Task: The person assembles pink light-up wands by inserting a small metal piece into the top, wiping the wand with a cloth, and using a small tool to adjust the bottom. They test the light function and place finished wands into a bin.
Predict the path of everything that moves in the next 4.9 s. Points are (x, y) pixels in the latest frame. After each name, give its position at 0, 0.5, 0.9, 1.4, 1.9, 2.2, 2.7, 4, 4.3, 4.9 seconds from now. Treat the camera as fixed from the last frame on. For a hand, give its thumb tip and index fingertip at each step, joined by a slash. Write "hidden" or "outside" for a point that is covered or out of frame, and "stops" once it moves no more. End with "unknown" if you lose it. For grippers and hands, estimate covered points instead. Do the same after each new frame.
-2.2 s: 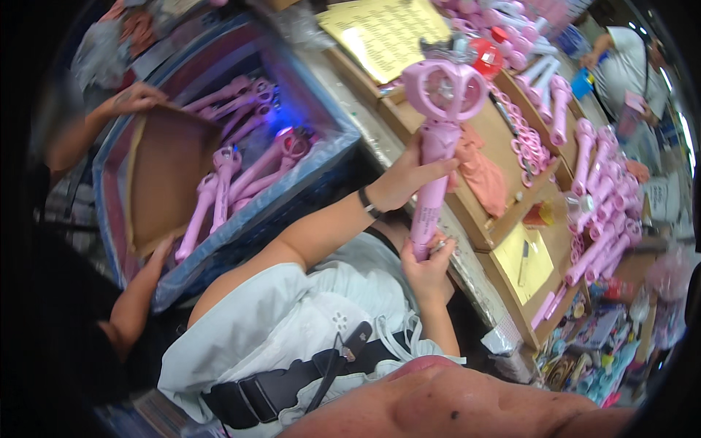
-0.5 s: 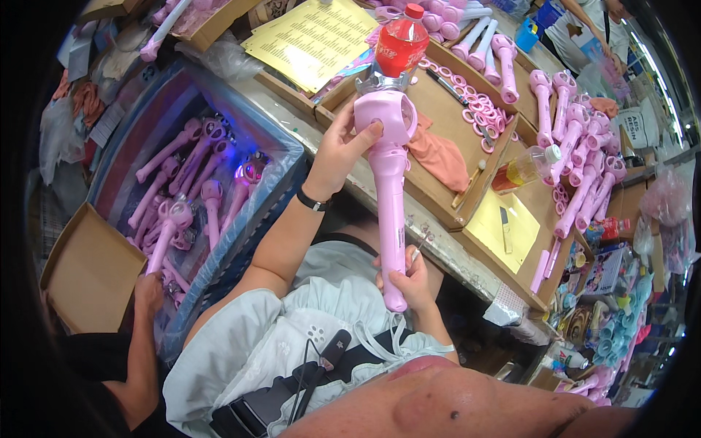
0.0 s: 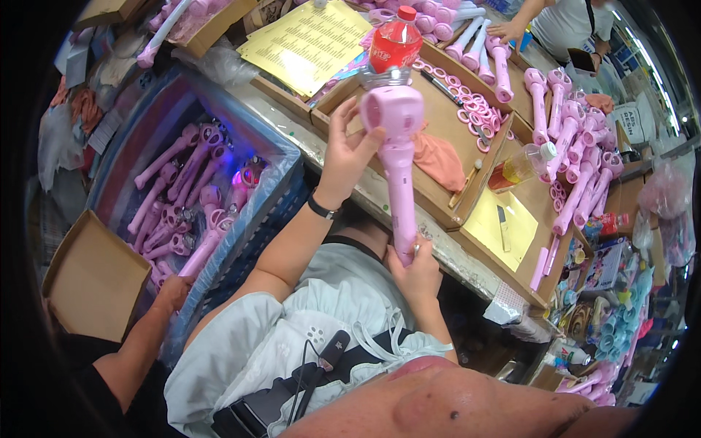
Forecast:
pink light-up wand: (399, 170) (411, 170) (524, 79) (504, 71) (503, 83) stops
pink light-up wand: (238, 197) (238, 197) (238, 197) (238, 197) (238, 197) (229, 206) (175, 165) (444, 116) (409, 114) (388, 120)
clear bottle of amber drink: (519, 168) (519, 168) (519, 168) (519, 168) (519, 168) (519, 168) (519, 168) (519, 168) (519, 168) (527, 150)
small thin metal tool: (416, 250) (433, 251) hidden hidden hidden (524, 232) (524, 223) (517, 206) (524, 216) (535, 232)
left hand: (379, 129)/(356, 102) (384, 133)/(350, 94) (373, 195)/(376, 178) (245, 216)/(250, 210) (242, 207)/(238, 203) (230, 197)/(229, 206) (153, 186)/(167, 175) (442, 133)/(444, 76) (423, 131)/(418, 84) (525, 168)/(528, 128)
right hand: (391, 253)/(413, 246) (395, 252)/(424, 250) (503, 86)/(512, 92) (497, 68)/(514, 81) (536, 232)/(536, 243) (520, 239)/(524, 249) (522, 231)/(528, 234) (510, 221)/(512, 216) (516, 215)/(528, 210) (524, 222)/(528, 222)

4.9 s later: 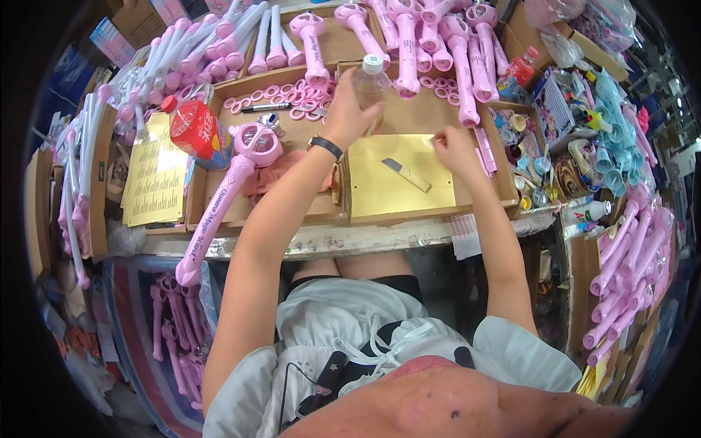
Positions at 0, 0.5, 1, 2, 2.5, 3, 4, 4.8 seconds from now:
yellow label sheet: (401, 174) (401, 174) (409, 164) (415, 221) (419, 220) (412, 219) (412, 219) (413, 187)
flat blade with yellow handle: (406, 174) (472, 168) stops
small thin metal tool: (443, 148) (464, 146) (463, 146) (461, 146) (461, 146) hidden hidden hidden
left hand: (380, 105)/(352, 69) (380, 167)/(378, 126) (380, 158)/(371, 128) (382, 241)/(381, 204) (410, 220)/(415, 187) (415, 219)/(415, 182) (394, 187)/(390, 178) (407, 187)/(410, 153)
right hand: (430, 145)/(437, 140) (470, 163)/(479, 155) (455, 141)/(455, 132) (462, 239)/(466, 211) (450, 217)/(455, 191) (439, 210)/(438, 188) (452, 185)/(447, 181) (438, 144)/(438, 145)

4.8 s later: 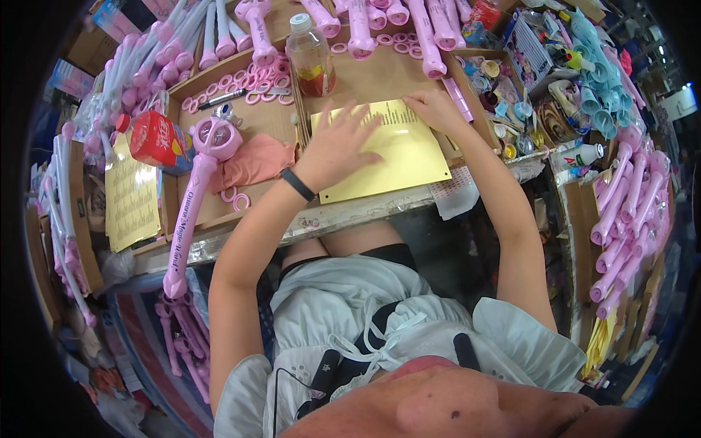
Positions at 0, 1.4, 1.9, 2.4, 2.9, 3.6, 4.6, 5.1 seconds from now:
clear bottle of amber drink: (310, 58) (407, 72) (394, 74) (394, 74) (394, 74) (394, 74) (408, 70) (406, 76)
yellow label sheet: (381, 151) (365, 133) stops
left hand: (376, 152)/(375, 115) (387, 169)/(378, 127) (379, 180)/(383, 149) (377, 184)/(382, 156) (375, 184)/(380, 159) (374, 183)/(379, 162) (373, 161)/(360, 108) (356, 150)/(348, 110)
right hand: (406, 102)/(406, 102) (394, 71)/(436, 44) (334, 199)/(320, 165) (336, 205)/(322, 165) (335, 204)/(320, 163) (333, 204)/(321, 163) (389, 81)/(437, 63) (398, 354)/(367, 349)

